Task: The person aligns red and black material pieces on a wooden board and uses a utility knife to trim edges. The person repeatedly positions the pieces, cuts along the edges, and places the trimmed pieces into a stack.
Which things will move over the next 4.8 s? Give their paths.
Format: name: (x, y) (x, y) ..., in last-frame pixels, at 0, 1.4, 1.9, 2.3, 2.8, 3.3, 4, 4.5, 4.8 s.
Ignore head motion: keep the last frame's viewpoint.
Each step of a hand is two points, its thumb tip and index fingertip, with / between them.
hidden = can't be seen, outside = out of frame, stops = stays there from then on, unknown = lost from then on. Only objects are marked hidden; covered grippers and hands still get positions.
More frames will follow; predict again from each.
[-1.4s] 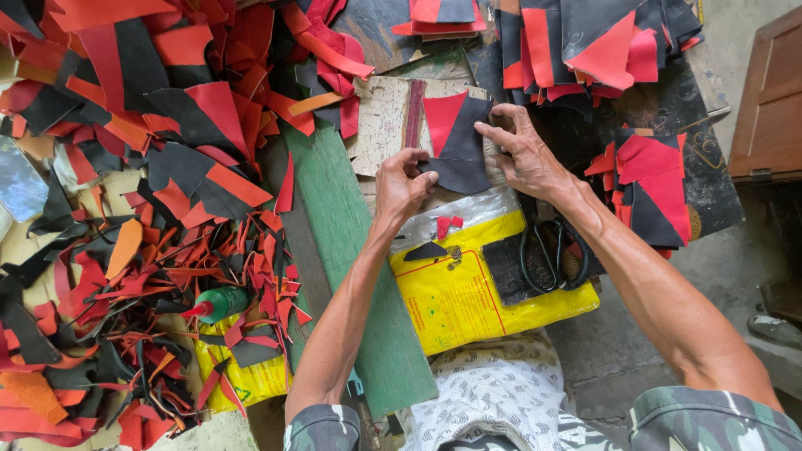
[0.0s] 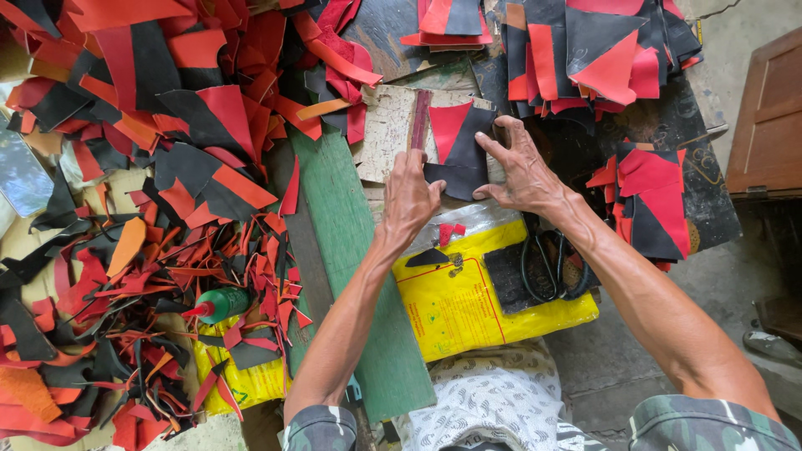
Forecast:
red and black leather piece: (459, 149) (457, 148) (459, 148) (461, 148) (457, 187) (467, 152) (436, 143) (413, 146) (414, 145)
pale template board with maroon stripe: (417, 133) (417, 133) (417, 133) (417, 133) (417, 133) (417, 133) (417, 133) (427, 140) (433, 143)
left hand: (440, 183)/(422, 161) (437, 172)/(425, 159) (446, 188)/(425, 155) (442, 178)/(426, 146) (441, 136)/(443, 107) (445, 162)/(439, 144) (408, 161)/(418, 132) (396, 161)/(390, 139) (399, 158)/(392, 137)
right hand: (475, 200)/(478, 137) (478, 187)/(478, 134) (476, 199)/(479, 134) (477, 194)/(481, 130) (471, 179)/(466, 170) (488, 163)/(487, 147) (498, 168)/(501, 149) (461, 162)/(498, 126) (468, 149)/(471, 138)

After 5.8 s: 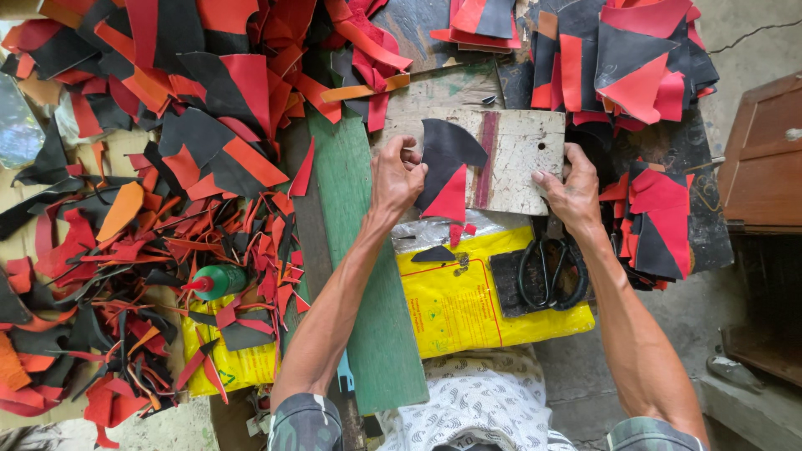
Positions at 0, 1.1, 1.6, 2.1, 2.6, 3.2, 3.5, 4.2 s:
left hand: (423, 166)/(413, 142) (434, 155)/(423, 136) (418, 170)/(406, 148) (415, 176)/(407, 160) (418, 176)/(412, 166) (432, 209)/(428, 154) (435, 208)/(430, 146) (423, 196)/(428, 148)
right hand: (536, 173)/(545, 152) (466, 184)/(458, 151) (465, 185)/(459, 154) (462, 187)/(460, 151) (461, 186)/(468, 144) (458, 207)/(464, 137) (467, 167)/(463, 132) (458, 137)/(459, 117)

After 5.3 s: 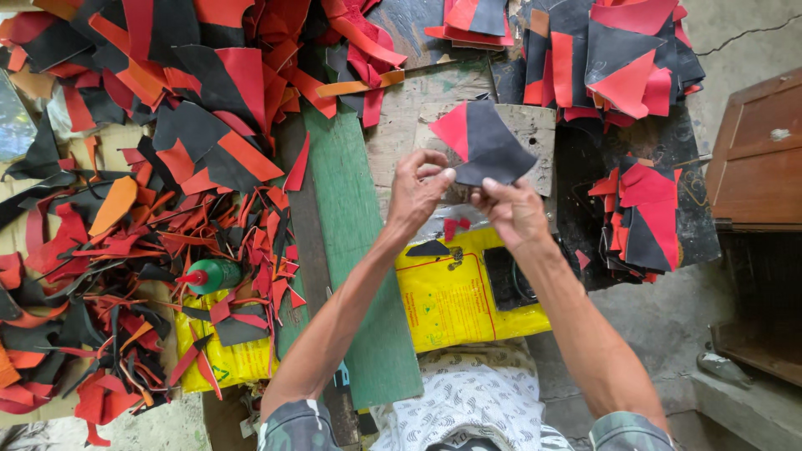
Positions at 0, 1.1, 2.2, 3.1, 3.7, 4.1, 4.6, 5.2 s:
red and black leather piece: (485, 144) (481, 165) (482, 165) (479, 161) (487, 154) (495, 150) (436, 189) (381, 224)
pale template board with maroon stripe: (482, 150) (484, 154) (444, 139) stops
light blue utility knife: (343, 373) (343, 373) (343, 373) (343, 373) (343, 373) (343, 373) (302, 404) outside
long dark metal ruler: (309, 238) (309, 238) (309, 238) (309, 238) (309, 238) (309, 238) (326, 276) (326, 298)
left hand: (452, 173)/(446, 162) (450, 189)/(458, 158) (464, 181)/(460, 147) (426, 192)/(412, 159) (300, 313)/(278, 297) (353, 340)/(325, 325) (344, 394)/(314, 392) (349, 430)/(353, 424)
right hand: (487, 181)/(488, 167) (546, 191)/(550, 171) (512, 178)/(510, 152) (480, 206)/(500, 147) (484, 197)/(524, 143) (492, 189)/(517, 172) (450, 218)/(461, 206) (403, 247)/(405, 221)

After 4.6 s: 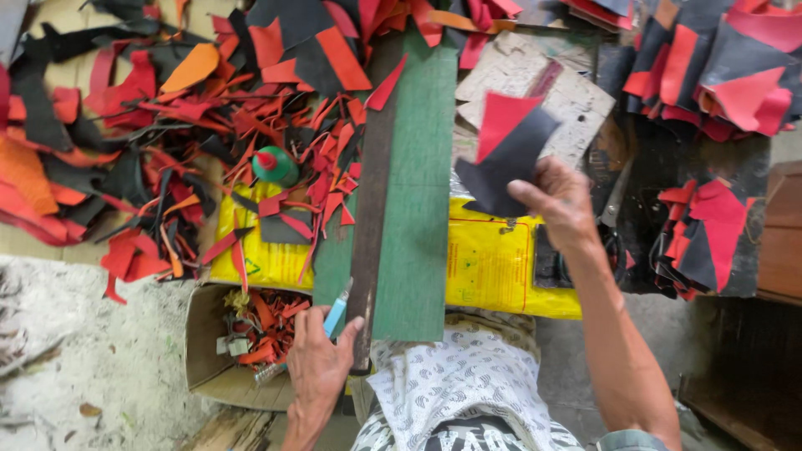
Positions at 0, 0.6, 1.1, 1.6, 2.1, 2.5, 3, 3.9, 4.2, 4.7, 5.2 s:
red and black leather piece: (506, 153) (435, 175) (418, 169) stops
light blue utility knife: (336, 313) (326, 358) (365, 342) (367, 342) (368, 340) (368, 340) (317, 323) (372, 146) (380, 124) (384, 111) (386, 112)
long dark metal ruler: (372, 207) (374, 225) (396, 205) (399, 204) (400, 204) (400, 203) (399, 202) (394, 204) stops
left hand: (358, 324)/(327, 316) (360, 356)/(361, 353) (393, 338)/(398, 339) (398, 338)/(382, 366) (398, 339)/(381, 368) (398, 340)/(379, 367) (346, 322)/(333, 346) (378, 163)/(378, 156) (381, 147)/(384, 138) (382, 133)/(388, 138) (382, 135)/(384, 155)
right hand: (513, 184)/(527, 176) (453, 202)/(461, 178) (427, 187)/(442, 152) (429, 192)/(443, 161) (430, 189)/(444, 158) (431, 187)/(434, 143) (398, 211)/(399, 123) (405, 210)/(398, 122) stops

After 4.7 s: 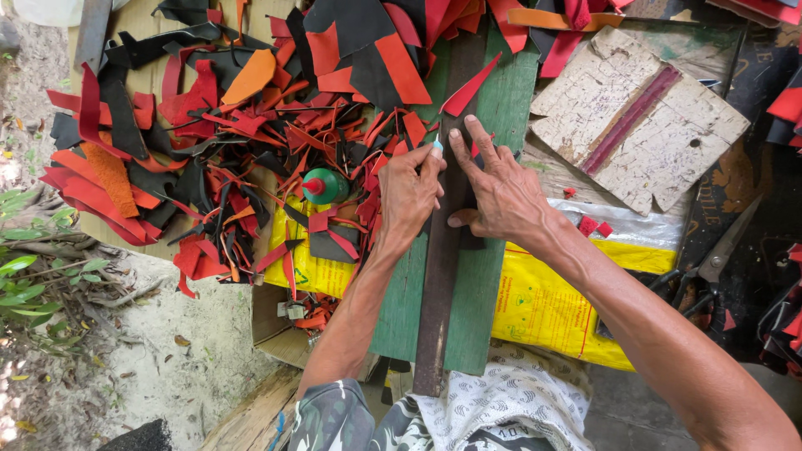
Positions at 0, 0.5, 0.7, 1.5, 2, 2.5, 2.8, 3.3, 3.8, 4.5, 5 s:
light blue utility knife: (437, 152) (438, 153) (437, 161) (433, 194) (431, 216) (431, 225) (431, 234) (420, 246) (436, 152) (435, 167) (434, 197)
left hand: (439, 148)/(446, 150) (438, 150)/(440, 170) (437, 157)/(437, 172) (434, 195)/(434, 204) (432, 216)/(433, 222) (432, 227)/(432, 228) (432, 241)/(431, 238) (421, 252)/(422, 243) (436, 151)/(444, 168) (435, 166)/(435, 177) (433, 202)/(430, 211)

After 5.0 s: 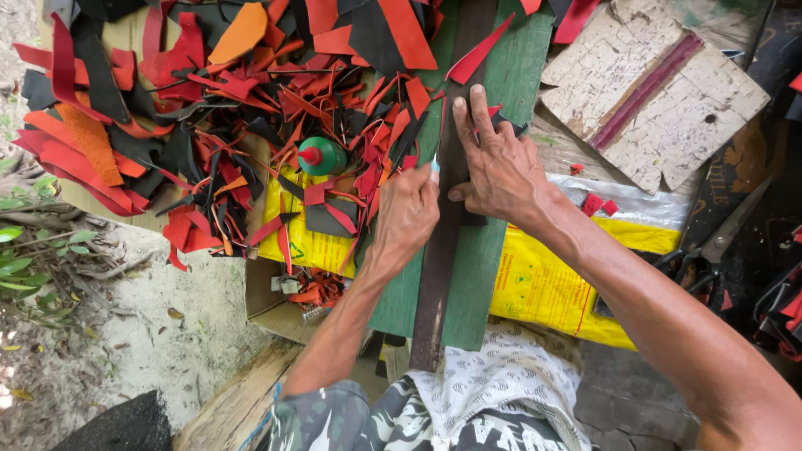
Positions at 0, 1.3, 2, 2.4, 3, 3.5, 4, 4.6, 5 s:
light blue utility knife: (435, 169) (430, 213) (431, 166) (438, 121) (442, 123) (436, 150) (425, 184) (428, 176) (431, 192)
left hand: (434, 174)/(431, 184) (430, 221)/(429, 220) (430, 169)/(434, 170) (441, 121)/(446, 140) (440, 125)/(436, 144) (436, 156)/(429, 169) (427, 185)/(428, 185) (427, 179)/(430, 183) (431, 195)/(432, 200)

